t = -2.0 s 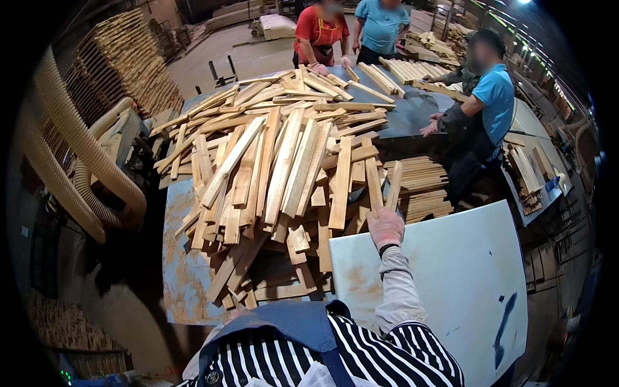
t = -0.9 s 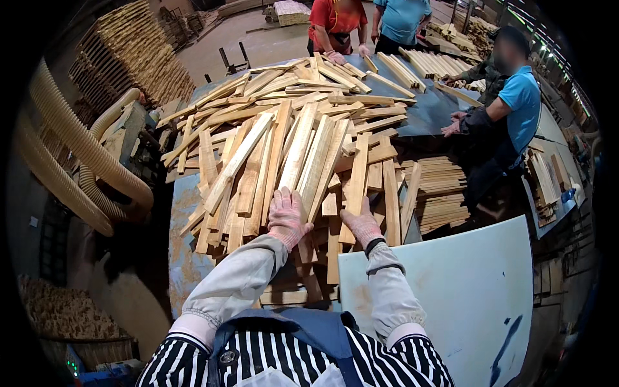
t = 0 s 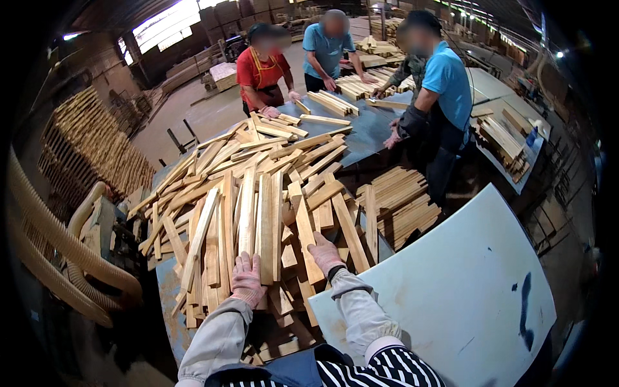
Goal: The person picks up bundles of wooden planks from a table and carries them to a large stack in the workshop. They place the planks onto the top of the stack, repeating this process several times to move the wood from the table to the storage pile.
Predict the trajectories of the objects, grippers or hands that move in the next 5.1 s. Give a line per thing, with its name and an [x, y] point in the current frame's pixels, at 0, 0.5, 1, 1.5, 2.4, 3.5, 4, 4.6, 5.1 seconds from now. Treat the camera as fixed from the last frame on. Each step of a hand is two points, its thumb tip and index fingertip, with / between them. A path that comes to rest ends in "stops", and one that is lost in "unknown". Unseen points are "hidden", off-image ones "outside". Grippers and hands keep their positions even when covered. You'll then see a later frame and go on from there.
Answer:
bundle of pale wooden planks: [270, 225] [265, 225] [272, 222] [270, 209] [221, 223] [217, 220] stops
flat tan wooden plank: [305, 231] [300, 241] [301, 245] [304, 230] [306, 219] [320, 207] [318, 169] [319, 116] [313, 121]
left hand: [266, 287]/[253, 255] [225, 258]/[212, 235] [266, 252]/[238, 227] [263, 256]/[248, 227] [213, 259]/[202, 237] [218, 262]/[197, 238] [220, 266]/[199, 242] [220, 274]/[198, 247] [223, 267]/[199, 243]
right hand: [308, 246]/[315, 234] [302, 250]/[310, 235] [300, 252]/[308, 237] [305, 244]/[318, 225] [308, 245]/[307, 237] [329, 238]/[332, 230] [332, 193]/[327, 194] [291, 150]/[292, 145] [306, 235]/[312, 226]

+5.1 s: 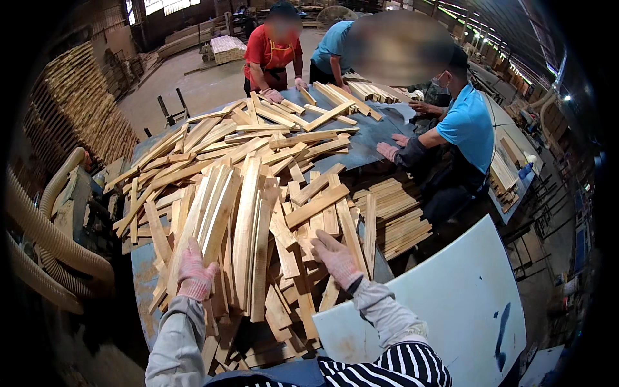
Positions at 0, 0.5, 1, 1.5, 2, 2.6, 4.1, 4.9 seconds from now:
right hand: [314, 245]/[318, 234] [342, 286]/[346, 268] [338, 283]/[343, 265] stops

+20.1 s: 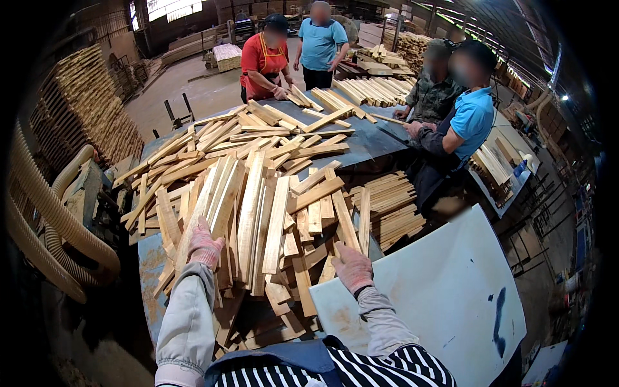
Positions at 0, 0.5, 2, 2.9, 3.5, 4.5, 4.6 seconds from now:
left hand: [220, 241]/[198, 216] [222, 242]/[199, 217] [226, 247]/[202, 222] [219, 252]/[193, 233] stops
right hand: [335, 259]/[341, 244] [335, 259]/[341, 245] [318, 253]/[323, 240] [258, 251]/[287, 229] stops

